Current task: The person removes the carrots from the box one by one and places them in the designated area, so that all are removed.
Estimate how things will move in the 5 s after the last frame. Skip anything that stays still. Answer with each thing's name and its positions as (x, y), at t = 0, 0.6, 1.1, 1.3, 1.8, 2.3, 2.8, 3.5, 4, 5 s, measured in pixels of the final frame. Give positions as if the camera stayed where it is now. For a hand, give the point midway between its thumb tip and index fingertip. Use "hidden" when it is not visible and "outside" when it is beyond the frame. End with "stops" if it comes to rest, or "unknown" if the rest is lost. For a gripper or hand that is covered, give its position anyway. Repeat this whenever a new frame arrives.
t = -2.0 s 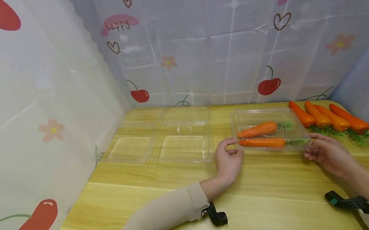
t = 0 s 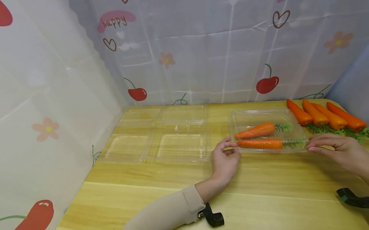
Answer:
right hand: (310, 149) (309, 147) (309, 148) (309, 148) (314, 145) (322, 128) (322, 113) (317, 88) (307, 87) (290, 100)

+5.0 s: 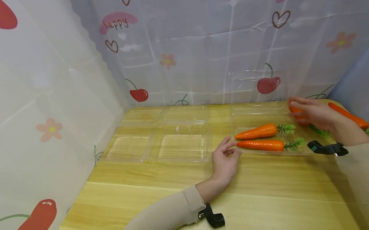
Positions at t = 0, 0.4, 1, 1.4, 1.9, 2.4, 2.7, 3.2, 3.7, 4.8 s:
orange toy carrot with green leaves: (260, 132) (260, 132) (260, 132) (260, 132) (260, 132) (259, 133) (259, 133) (259, 133) (260, 132) (281, 110)
right hand: (291, 100) (291, 104) (283, 105) (271, 114) (266, 123) (265, 128) (264, 131) (263, 133) (264, 132) (285, 110)

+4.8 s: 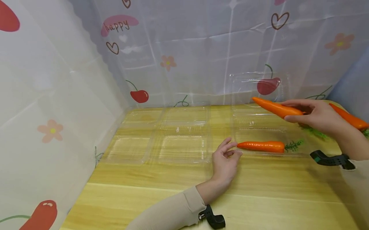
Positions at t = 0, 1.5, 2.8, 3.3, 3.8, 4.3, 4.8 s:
orange toy carrot with green leaves: (281, 110) (327, 126) hidden (337, 144) stops
right hand: (285, 111) (331, 125) unknown

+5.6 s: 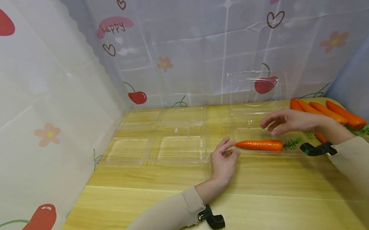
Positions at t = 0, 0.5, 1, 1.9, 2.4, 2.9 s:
orange toy carrot with green leaves: (262, 146) (262, 146) (261, 143) (261, 138) (266, 132) (275, 127)
right hand: (268, 130) (264, 136) (265, 142) (264, 138) (267, 131) (278, 126)

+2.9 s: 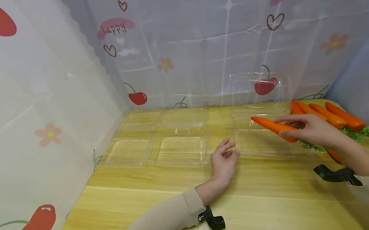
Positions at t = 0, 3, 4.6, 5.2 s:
orange toy carrot with green leaves: (276, 128) hidden (360, 147) (360, 147)

